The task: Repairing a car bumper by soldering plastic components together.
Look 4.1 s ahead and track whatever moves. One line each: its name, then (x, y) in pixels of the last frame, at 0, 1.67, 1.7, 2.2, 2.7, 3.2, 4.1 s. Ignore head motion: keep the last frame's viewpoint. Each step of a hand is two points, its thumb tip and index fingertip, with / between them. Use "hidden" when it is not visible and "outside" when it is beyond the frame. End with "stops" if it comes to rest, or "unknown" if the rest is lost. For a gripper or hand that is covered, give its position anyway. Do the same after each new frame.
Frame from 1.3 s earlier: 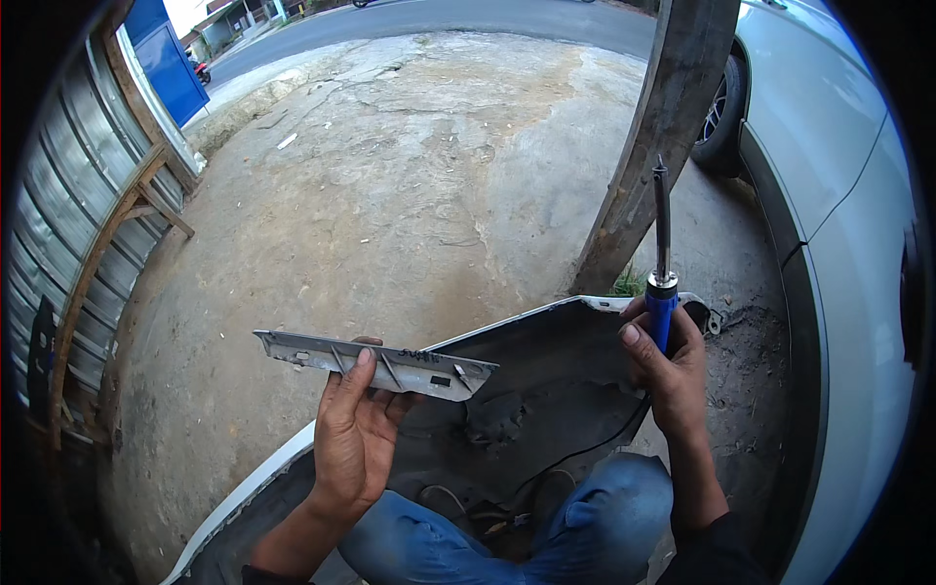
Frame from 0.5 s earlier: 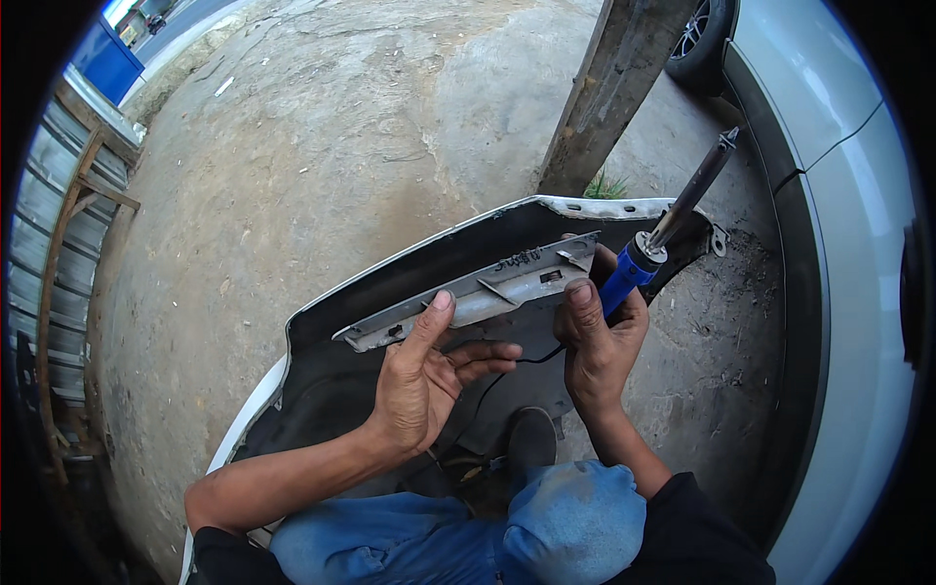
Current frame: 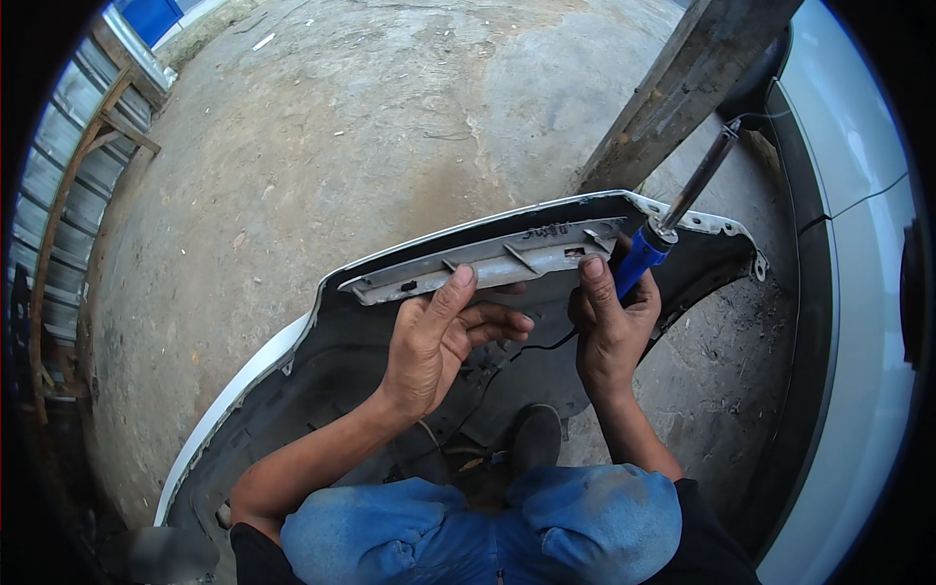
grey ribbed plastic bracket: (483, 263) (469, 257) (468, 256) (461, 258) (457, 256) (456, 258) (465, 250)
blue-handled soldering iron: (658, 234) (647, 219) (646, 219) (642, 215) (638, 213) (627, 215) (635, 214)
left hand: (451, 263)/(506, 269) (418, 287)/(421, 291) (418, 288)/(417, 290) (343, 286)/(330, 264) (340, 274)/(350, 256) (335, 283)/(341, 260) (341, 274)/(342, 257)
right hand: (591, 260)/(599, 233) (592, 240)/(592, 257) (592, 239)/(592, 256) (594, 239)/(590, 260) (583, 242)/(591, 260) (567, 248)/(575, 256) (564, 245)/(581, 243)

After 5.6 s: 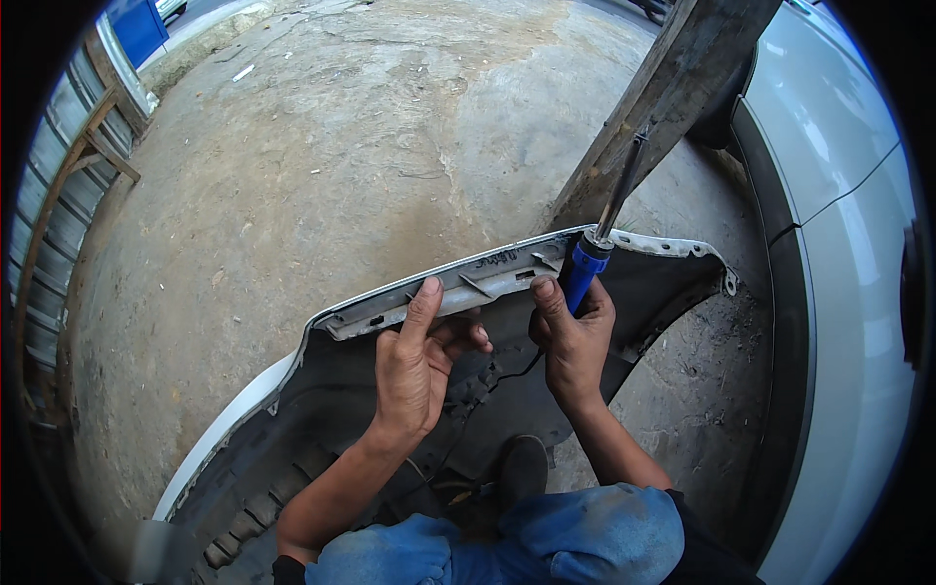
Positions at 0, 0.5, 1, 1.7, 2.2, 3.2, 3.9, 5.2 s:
blue-handled soldering iron: (595, 244) (596, 244) (598, 249) (603, 250) (597, 244) (793, 260) (711, 174) (676, 276)
left hand: (422, 284)/(462, 289) (430, 278)/(468, 292) (431, 281)/(471, 292) (436, 284)/(473, 298) (433, 277)/(474, 293) (432, 273)/(473, 288) (451, 263)/(486, 275) (436, 271)/(473, 288)
right hand: (540, 276)/(548, 291) (543, 277)/(553, 287) (543, 283)/(550, 292) (549, 282)/(561, 296) (551, 281)/(559, 292) (724, 323)/(764, 300) (756, 229)/(736, 183) (730, 307)/(713, 277)

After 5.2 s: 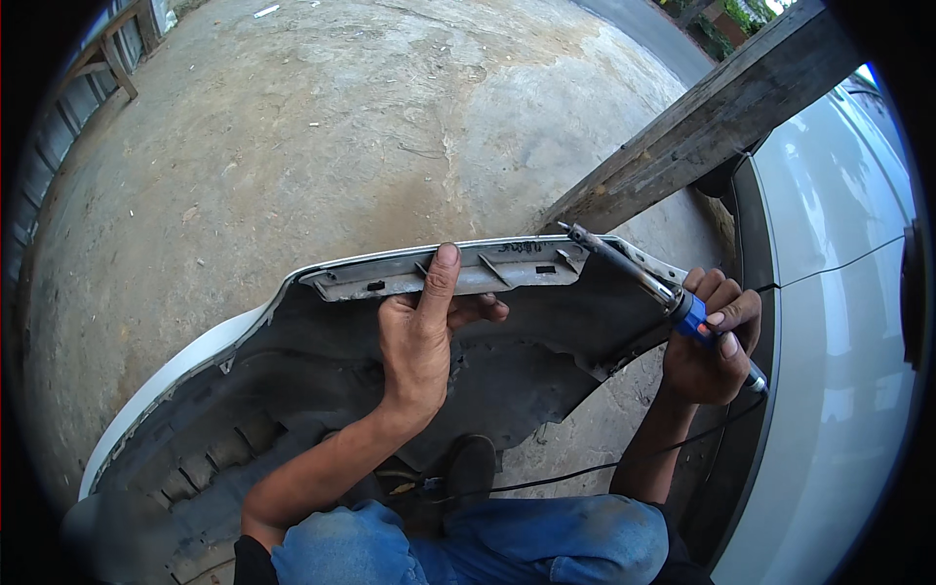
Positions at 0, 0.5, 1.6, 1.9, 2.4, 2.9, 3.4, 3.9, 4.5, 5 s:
blue-handled soldering iron: (683, 307) (653, 317) (655, 292) (662, 294) (671, 296) (676, 298) (650, 302) (651, 295) (645, 294) (642, 294)
left hand: (446, 251)/(477, 277) (446, 247)/(479, 271) (457, 250)/(492, 279) (455, 254)/(490, 280) (458, 253)/(494, 284) (463, 246)/(497, 278) (442, 249)/(480, 279) unknown
right hand: (729, 346)/(716, 316) (698, 356)/(684, 324) (691, 318)/(681, 299) (698, 320)/(686, 303) (709, 325)/(694, 303) (713, 326)/(699, 304) (699, 332)/(680, 306) (698, 321)/(681, 297) (694, 323)/(677, 298) (691, 324)/(672, 296)

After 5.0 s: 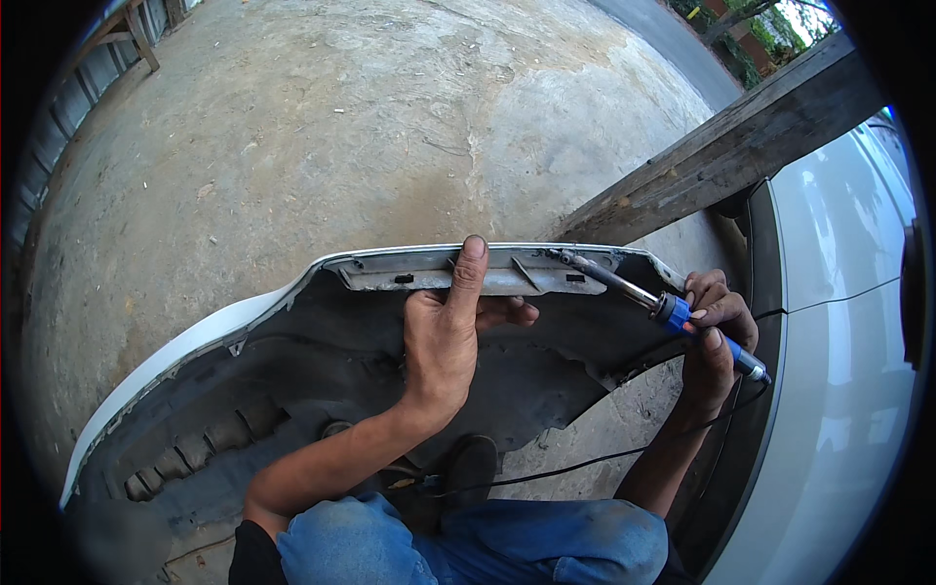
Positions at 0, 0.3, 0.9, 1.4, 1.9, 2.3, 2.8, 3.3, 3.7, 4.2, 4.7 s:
right hand: (711, 343)/(694, 315) (697, 346)/(687, 317) (689, 345)/(683, 323) (685, 344)/(679, 321) (683, 347)/(680, 323) stops

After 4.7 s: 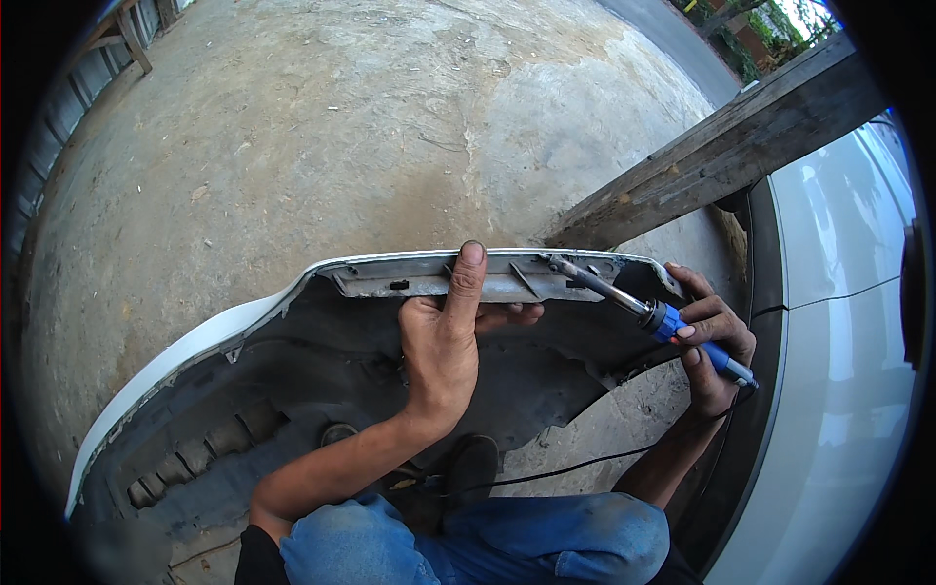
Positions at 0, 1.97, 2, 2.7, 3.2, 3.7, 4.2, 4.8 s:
left hand: (474, 246)/(514, 281) (476, 246)/(514, 281) (477, 246)/(514, 281) (478, 247)/(519, 288) (463, 248)/(519, 300) (377, 261)/(431, 294) (376, 263)/(427, 290) (376, 261)/(432, 298)

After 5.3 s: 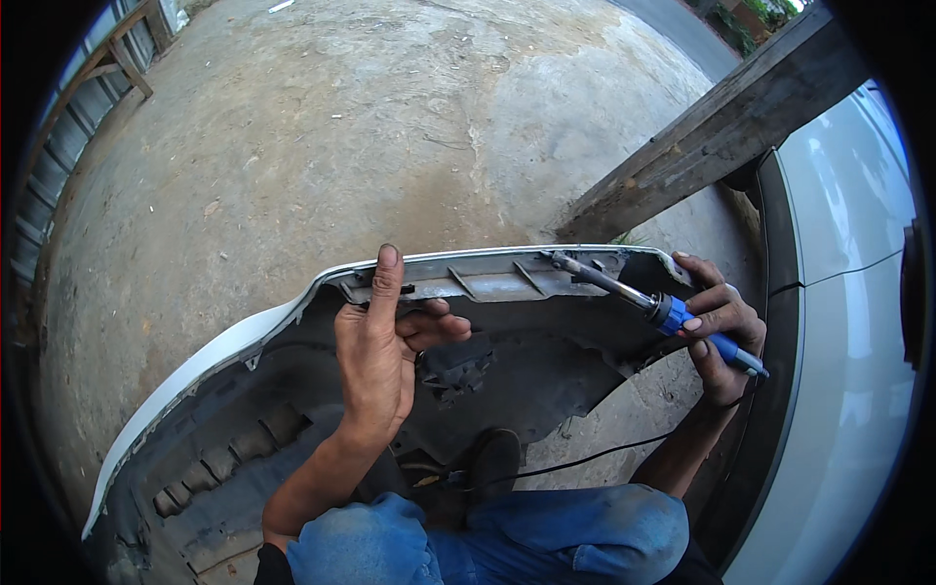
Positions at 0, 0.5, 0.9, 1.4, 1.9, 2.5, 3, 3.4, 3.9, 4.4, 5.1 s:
left hand: (384, 253)/(428, 289) (397, 248)/(439, 286) (409, 251)/(436, 278) (445, 253)/(456, 282) (456, 248)/(481, 256) (461, 248)/(503, 274) (452, 242)/(507, 278) (451, 243)/(493, 290) (457, 245)/(491, 290) (459, 244)/(489, 287) (466, 242)/(498, 285)
right hand: (690, 351)/(688, 325) (694, 354)/(693, 327) (696, 353)/(693, 329) (694, 354)/(692, 329) (692, 357)/(692, 330) (689, 358)/(689, 333) (688, 358)/(689, 334) (688, 358)/(689, 334) (698, 354)/(691, 329) (711, 357)/(699, 325) (716, 345)/(702, 318)

